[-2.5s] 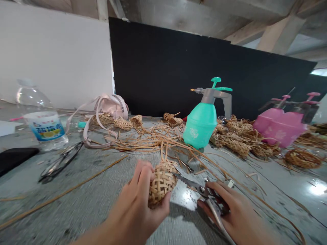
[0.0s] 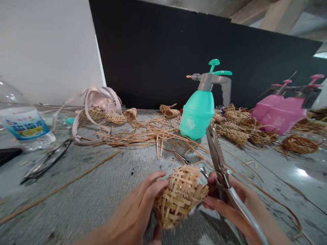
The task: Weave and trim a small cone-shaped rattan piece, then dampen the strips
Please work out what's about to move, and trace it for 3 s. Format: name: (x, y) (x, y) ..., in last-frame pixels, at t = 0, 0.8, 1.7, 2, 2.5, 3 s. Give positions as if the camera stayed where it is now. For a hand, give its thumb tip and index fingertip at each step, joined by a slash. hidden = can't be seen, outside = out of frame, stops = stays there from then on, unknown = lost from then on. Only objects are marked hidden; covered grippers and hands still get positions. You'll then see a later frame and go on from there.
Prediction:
large silver scissors: (224, 178) (221, 185) (213, 189) (209, 192) (201, 184) (200, 183)
left hand: (150, 226)/(171, 187) (150, 226)/(168, 186) (163, 220)/(170, 197) (169, 221)/(172, 198) (169, 224)/(173, 199) (168, 223)/(173, 203)
right hand: (203, 196)/(206, 183) (201, 197)/(202, 186) (194, 205)/(200, 189) (192, 206)/(196, 190) (192, 205)/(191, 191) (195, 211)/(194, 193)

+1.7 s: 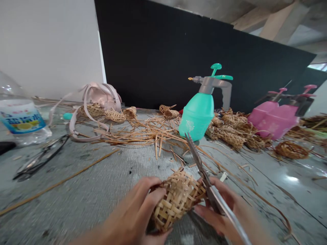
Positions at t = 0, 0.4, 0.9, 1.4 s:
large silver scissors: (211, 191) (207, 193) (199, 185) (198, 184)
left hand: (161, 220)/(169, 197) (167, 221)/(171, 198) stops
right hand: (192, 206)/(197, 190) (190, 207)/(194, 191) (189, 205)/(189, 192) (192, 211)/(192, 194)

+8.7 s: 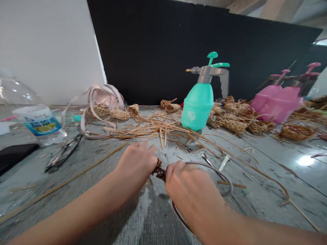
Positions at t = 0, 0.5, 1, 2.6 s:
small cone-shaped woven rattan piece: (156, 165) (153, 161) (146, 165) (180, 207)
large silver scissors: hidden hidden (210, 182) (220, 198)
left hand: (149, 161)/(148, 171) (146, 163)/(146, 168) (152, 152)/(151, 159) (184, 193)/(203, 180)

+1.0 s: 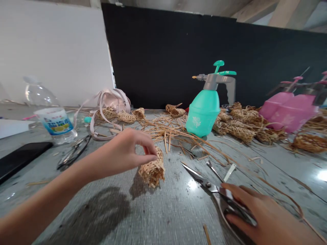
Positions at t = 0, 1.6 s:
small cone-shaped woven rattan piece: (152, 168) (186, 212)
large silver scissors: (216, 191) (225, 207)
left hand: (158, 156)/(157, 163) (190, 199)/(209, 187)
right hand: (231, 203)/(219, 192) (210, 205)/(205, 175)

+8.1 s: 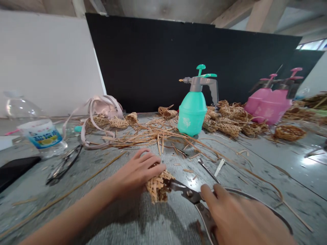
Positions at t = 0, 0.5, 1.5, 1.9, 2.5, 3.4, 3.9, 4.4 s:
small cone-shaped woven rattan piece: (158, 184) (155, 179) (154, 178) (148, 169) (147, 169) (146, 169) (146, 168) (138, 155)
large silver scissors: (193, 188) (183, 190) (184, 189) (181, 188) (178, 192) (172, 190) stops
left hand: (152, 171)/(164, 172) (144, 172)/(163, 169) (159, 195)/(163, 167) (155, 174)/(152, 178) (153, 178)/(149, 183) (153, 175)/(150, 180) (153, 175)/(146, 181) (153, 176)/(147, 180)

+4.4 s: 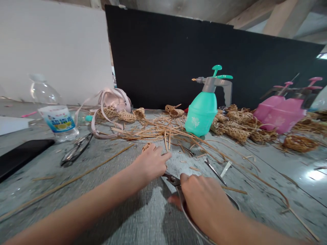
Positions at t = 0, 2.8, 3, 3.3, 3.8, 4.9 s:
small cone-shaped woven rattan piece: (147, 148) hidden (146, 148) (144, 148) hidden (146, 166)
large silver scissors: (178, 184) (173, 180) (173, 180) (173, 179) hidden (204, 175)
right hand: (177, 194)/(183, 191) (175, 182)/(180, 186) (175, 183)/(181, 185) (177, 182)/(182, 181) unknown

